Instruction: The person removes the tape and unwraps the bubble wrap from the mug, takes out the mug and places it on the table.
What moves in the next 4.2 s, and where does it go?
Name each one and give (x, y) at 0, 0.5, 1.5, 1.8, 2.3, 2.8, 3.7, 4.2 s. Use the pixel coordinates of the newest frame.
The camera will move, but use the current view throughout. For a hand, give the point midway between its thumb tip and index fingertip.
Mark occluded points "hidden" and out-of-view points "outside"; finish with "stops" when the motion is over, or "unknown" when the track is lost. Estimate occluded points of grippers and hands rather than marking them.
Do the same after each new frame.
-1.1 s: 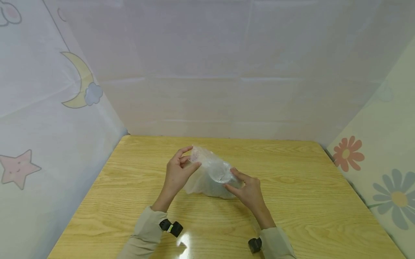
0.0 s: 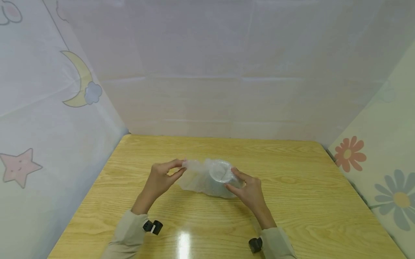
left hand: (190, 168) (189, 178) (173, 193) (169, 193) (166, 193) (169, 194) (182, 185) (202, 179)

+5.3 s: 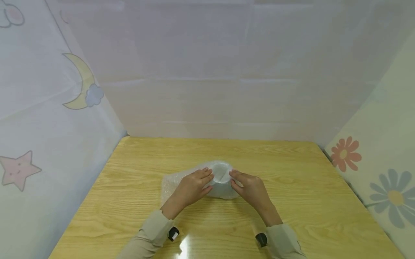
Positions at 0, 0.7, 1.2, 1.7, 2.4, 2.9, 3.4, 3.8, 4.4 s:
left hand: (217, 183) (217, 183) (215, 179) (214, 177) (212, 173) (211, 169) (208, 166) (209, 173) (210, 171)
right hand: (236, 179) (235, 179) (238, 177) (240, 175) (242, 174) (244, 173) (247, 172) (246, 175) (246, 172)

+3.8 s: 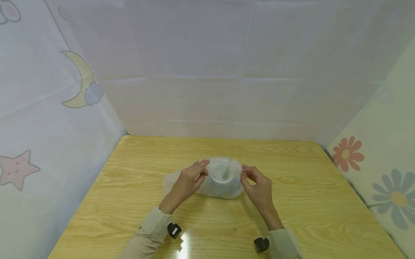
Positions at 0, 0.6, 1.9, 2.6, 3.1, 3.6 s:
left hand: (210, 173) (212, 171) (203, 158) (200, 155) (199, 153) (203, 157)
right hand: (247, 175) (247, 172) (251, 171) (254, 172) (257, 173) (258, 173)

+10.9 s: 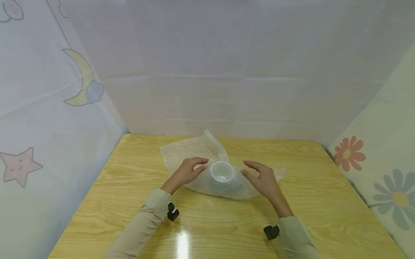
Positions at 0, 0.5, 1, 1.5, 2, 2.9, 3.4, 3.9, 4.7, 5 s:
left hand: (212, 165) (213, 166) (212, 169) (211, 169) (209, 169) (203, 172) (203, 175) (204, 175) (206, 190) (210, 198)
right hand: (247, 167) (244, 167) (243, 170) (246, 170) (250, 170) (255, 172) (258, 174) (261, 174) (259, 190) (256, 194)

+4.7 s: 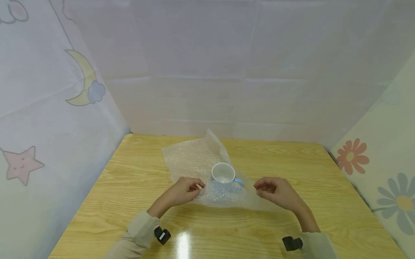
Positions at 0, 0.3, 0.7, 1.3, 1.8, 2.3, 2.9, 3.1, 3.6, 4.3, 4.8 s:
clear bubble wrap sheet: (216, 178) (214, 180) (213, 183) (216, 190) (218, 192) (219, 193) stops
left hand: (207, 192) (211, 200) (213, 210) (216, 222) (213, 229) (204, 225) (197, 219) (195, 217) (197, 214) stops
right hand: (261, 192) (257, 196) (256, 196) (258, 204) (259, 209) (258, 216) (256, 215) (254, 208) (247, 184) (238, 187) (237, 187)

